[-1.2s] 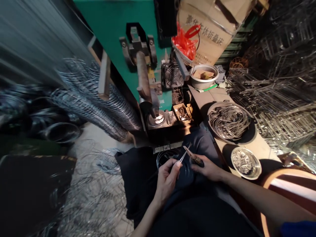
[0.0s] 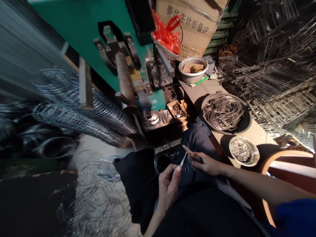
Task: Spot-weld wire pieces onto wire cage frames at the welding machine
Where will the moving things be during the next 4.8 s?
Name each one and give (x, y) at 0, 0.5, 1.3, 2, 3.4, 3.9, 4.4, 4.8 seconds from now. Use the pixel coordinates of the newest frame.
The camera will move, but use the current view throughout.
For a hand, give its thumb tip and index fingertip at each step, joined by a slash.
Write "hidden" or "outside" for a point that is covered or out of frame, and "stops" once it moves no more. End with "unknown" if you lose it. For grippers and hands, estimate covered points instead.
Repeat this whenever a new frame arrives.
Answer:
dark-handled pliers: (193, 155) (193, 158) (202, 163) (187, 155) (199, 149) (203, 138) (206, 129) (201, 130)
left hand: (179, 167)/(181, 176) (179, 167)/(182, 174) (186, 168)/(187, 177) (177, 164)/(179, 173) (178, 165)/(180, 172) (168, 154)/(167, 156) (150, 141)/(151, 145) (151, 144)/(156, 147)
right hand: (190, 164)/(188, 164) (194, 168)/(191, 165) (201, 173)/(200, 174) (184, 163)/(176, 153) (200, 158)/(199, 159) unknown

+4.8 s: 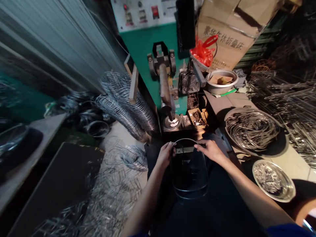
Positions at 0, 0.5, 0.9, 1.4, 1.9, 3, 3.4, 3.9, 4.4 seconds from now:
wire cage frame: (189, 169) (188, 169) (188, 169) (185, 162) (183, 160) (183, 155) stops
left hand: (173, 141)/(176, 145) (172, 147)/(173, 144) (171, 146)/(173, 146) (165, 136)/(167, 138) (160, 133)/(163, 135) (159, 131)/(163, 132) stops
right hand: (195, 144)/(194, 144) (193, 145)/(192, 143) (192, 143)/(190, 141) (187, 131)/(186, 131) (185, 126)/(184, 128) (183, 123)/(184, 126) (184, 123)/(183, 124) stops

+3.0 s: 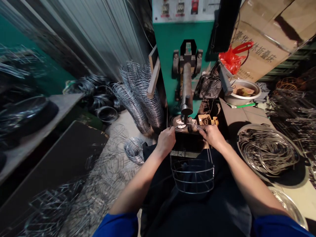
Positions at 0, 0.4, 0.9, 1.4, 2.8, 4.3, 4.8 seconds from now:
wire cage frame: (192, 163) (192, 163) (193, 163) (193, 164) (193, 164) (189, 160) (181, 152)
left hand: (172, 132)/(175, 134) (171, 133)/(175, 134) (174, 131)/(174, 134) (173, 132)/(175, 134) (173, 132)/(176, 132) (180, 172)/(171, 165) (182, 167)/(168, 157)
right hand: (198, 129)/(197, 132) (198, 129)/(196, 130) (198, 129)/(196, 130) (198, 129)/(196, 129) (198, 129)/(196, 130) (247, 170)/(246, 163) (268, 202)/(268, 208)

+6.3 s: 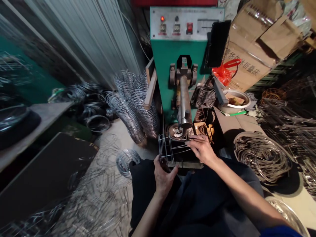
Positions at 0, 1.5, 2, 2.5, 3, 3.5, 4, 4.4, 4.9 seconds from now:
wire cage frame: (172, 148) (169, 141) (173, 160) (167, 157) (182, 162) (179, 178) (177, 171) (175, 165) (175, 167)
small metal clip: hidden hidden hidden hidden hidden (224, 157) (204, 164) (198, 163) (193, 159)
left hand: (176, 164)/(161, 155) (171, 159)/(162, 152) (173, 176)/(172, 180) (176, 181)/(176, 184) (183, 188)/(183, 189) (179, 201)/(181, 199) unknown
right hand: (190, 145)/(186, 145) (272, 185)/(270, 185) unknown

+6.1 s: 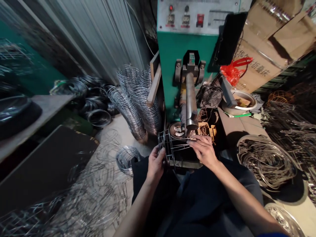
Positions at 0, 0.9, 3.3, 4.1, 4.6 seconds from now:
wire cage frame: (171, 146) (170, 142) (185, 159) (174, 155) (178, 153)
curved wire piece: hidden hidden (278, 165) (202, 155) (196, 152)
left hand: (165, 149)/(163, 144) (164, 140)/(163, 140) (183, 168)/(175, 162) (176, 166)/(168, 156) (182, 162)/(173, 153)
right hand: (192, 146)/(186, 144) (194, 138)/(193, 140) (276, 159)/(276, 161) (215, 153)/(222, 161) (207, 149)/(215, 156)

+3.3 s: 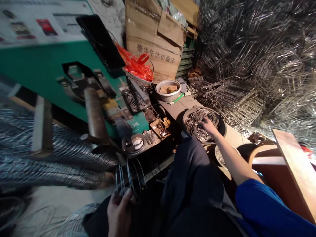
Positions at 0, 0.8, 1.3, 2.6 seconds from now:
wire cage frame: (132, 176) (115, 185) (120, 179) (118, 165)
curved wire piece: (201, 124) (146, 160) (139, 162) (136, 150)
left hand: (130, 189)/(125, 187) (120, 195)/(111, 190) (126, 184)/(116, 182) (122, 166)/(114, 166)
right hand: (199, 121)/(200, 122) (152, 151)/(164, 152) (145, 153)/(158, 152) (141, 143)/(153, 141)

